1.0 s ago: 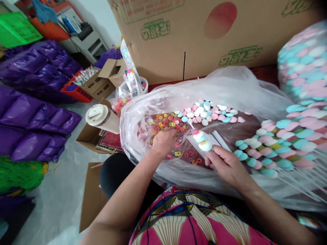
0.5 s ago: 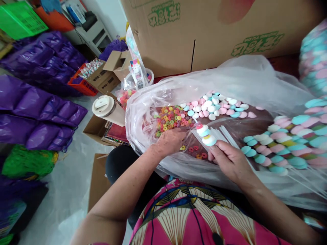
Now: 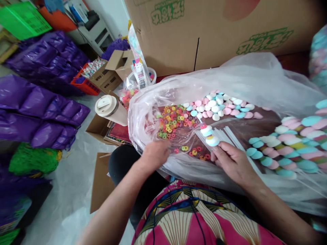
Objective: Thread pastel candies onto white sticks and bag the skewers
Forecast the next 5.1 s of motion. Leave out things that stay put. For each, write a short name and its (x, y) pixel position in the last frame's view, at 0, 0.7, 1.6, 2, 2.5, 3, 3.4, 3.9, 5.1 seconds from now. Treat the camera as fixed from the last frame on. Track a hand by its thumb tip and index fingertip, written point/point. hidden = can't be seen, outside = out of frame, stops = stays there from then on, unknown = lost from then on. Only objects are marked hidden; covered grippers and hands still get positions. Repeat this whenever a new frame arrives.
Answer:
white stick with pastel candies: (210, 136) (208, 134) (208, 135) (213, 136) (213, 137) (215, 132) (224, 131) (246, 119) (226, 122)
pink macaron candy: hidden hidden hidden hidden hidden hidden hidden (209, 117) (212, 131)
left hand: (171, 148)/(174, 149) (170, 143)/(170, 142) (182, 145)/(180, 142) (185, 147)/(182, 148) (172, 131)/(172, 132) (190, 139)/(192, 136) (205, 117)/(204, 127) (212, 120)/(209, 121) (215, 130)/(219, 126)
right hand: (211, 147)/(215, 160) (208, 146)/(212, 156) (209, 145)/(212, 155) (212, 147)/(216, 159) (213, 149)/(216, 159) (215, 145)/(219, 156) (225, 142)/(227, 151) (235, 128)/(232, 133) (218, 130)/(211, 130)

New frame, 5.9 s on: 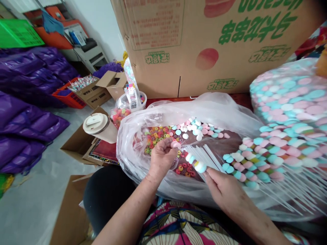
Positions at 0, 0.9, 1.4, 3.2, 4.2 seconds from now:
white stick with pastel candies: (196, 163) (183, 162) (178, 159) hidden hidden
pink macaron candy: (176, 145) (177, 148) (167, 147) hidden hidden
left hand: (179, 147)/(175, 140) (173, 152)/(176, 145) (170, 135)/(173, 141) (171, 147)/(171, 145) (176, 144)/(177, 145)
right hand: (204, 173)/(211, 186) (189, 170)/(187, 177) (185, 172)/(183, 174) (245, 163)/(245, 170) (186, 142)/(190, 148)

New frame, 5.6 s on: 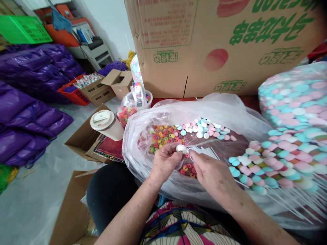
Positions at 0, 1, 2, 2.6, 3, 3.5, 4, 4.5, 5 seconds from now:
white skewer stick: (189, 154) (188, 158) (191, 156) (200, 153) (202, 152) (202, 155) (195, 153) (197, 153) (210, 148)
white macaron candy: (181, 148) (186, 158) (193, 157) (201, 153) (203, 154) (203, 155) (196, 155) (196, 154) (211, 150)
red candy ring: hidden hidden hidden hidden hidden hidden (184, 146) (192, 150) (208, 146)
left hand: (184, 153)/(183, 147) (184, 161)/(188, 154) (181, 149)/(179, 147) (180, 145)/(184, 145) (187, 152)/(188, 154) (182, 144)/(182, 145) (186, 148)/(184, 146) (189, 153)/(192, 151) (189, 141)/(190, 141)
right hand: (197, 162)/(187, 153) (194, 166)/(190, 166) (201, 163)/(198, 168) (206, 159)/(204, 163) (209, 160)/(207, 164) (209, 161)/(207, 165) (203, 162)/(201, 166) (203, 162)/(199, 165) (214, 155)/(213, 163)

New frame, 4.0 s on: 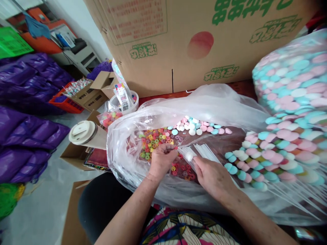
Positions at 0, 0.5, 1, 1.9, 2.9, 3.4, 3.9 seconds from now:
white skewer stick: (188, 154) (189, 155) (202, 149) (192, 155) (187, 136) (185, 140) hidden
white macaron candy: (190, 156) (189, 155) (204, 150) (192, 155) (187, 136) (185, 140) hidden
red candy ring: (175, 148) (183, 152) (200, 146) (188, 152) (185, 142) (184, 135) hidden
left hand: (177, 151)/(176, 149) (180, 156)/(184, 153) (181, 142)/(182, 141) (182, 154)/(187, 150) (174, 144)/(175, 141) (172, 148)/(175, 140) (174, 151)/(172, 143)
right hand: (197, 164)/(196, 168) (197, 164)/(194, 167) (207, 157)/(207, 165) (199, 160)/(196, 164) (190, 139)/(190, 141) (177, 148)/(178, 148) unknown

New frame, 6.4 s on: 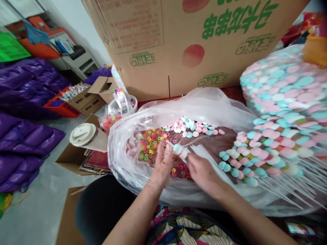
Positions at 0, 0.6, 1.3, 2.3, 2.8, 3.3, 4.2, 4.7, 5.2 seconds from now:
white skewer stick: (182, 152) (188, 154) (190, 154) (189, 153) (192, 149) (202, 133) (188, 131) (192, 150) (187, 151)
white macaron candy: (184, 154) (190, 156) (192, 156) (191, 156) (194, 151) (204, 136) (190, 133) (194, 152) (189, 153)
red candy ring: (181, 151) (188, 153) (189, 153) (188, 152) hidden hidden (187, 130) (191, 149) (186, 150)
blue macaron candy: (177, 148) (184, 151) (186, 150) (185, 150) (189, 147) (199, 129) (185, 127) (187, 146) (183, 147)
right hand: (188, 161)/(185, 166) (198, 163)/(195, 166) (195, 161)/(195, 168) (197, 162)/(195, 166) (197, 156)/(196, 163) (201, 139)/(203, 144) (190, 140)/(193, 146) (201, 158)/(197, 162) (197, 163)/(192, 163)

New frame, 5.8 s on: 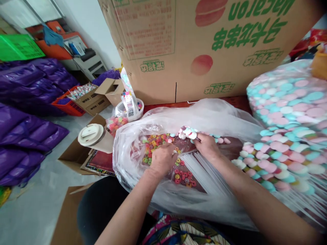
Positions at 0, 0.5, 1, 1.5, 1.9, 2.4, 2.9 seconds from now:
white skewer stick: (191, 134) (187, 146) (182, 149) (187, 168) (184, 166) (175, 167) (177, 165)
white macaron candy: (193, 135) (189, 149) (183, 152) (191, 171) (187, 170) (179, 170) (178, 169)
red candy ring: (188, 150) (186, 145) (181, 148) (187, 168) (183, 166) (175, 166) hidden
blue macaron candy: (188, 132) (184, 142) (178, 145) (183, 164) (180, 162) (172, 163) (176, 163)
yellow candy ring: (181, 143) (180, 138) (175, 140) (178, 160) (176, 158) (168, 159) hidden
blue macaron candy: hidden (185, 154) (179, 158) (170, 153) (171, 155) (164, 156) (173, 156)
left hand: (173, 152)/(175, 151) (179, 152)/(179, 153) (186, 163)/(183, 157) (173, 156)/(171, 150) (169, 161)/(172, 152) (163, 146)/(165, 151) (180, 154)/(184, 159)
right hand: (193, 139)/(192, 140) (190, 154)/(186, 152) (185, 158)/(183, 159) (200, 179)/(195, 183) (197, 180)/(193, 183) (186, 176)/(184, 181) (182, 181)/(179, 177)

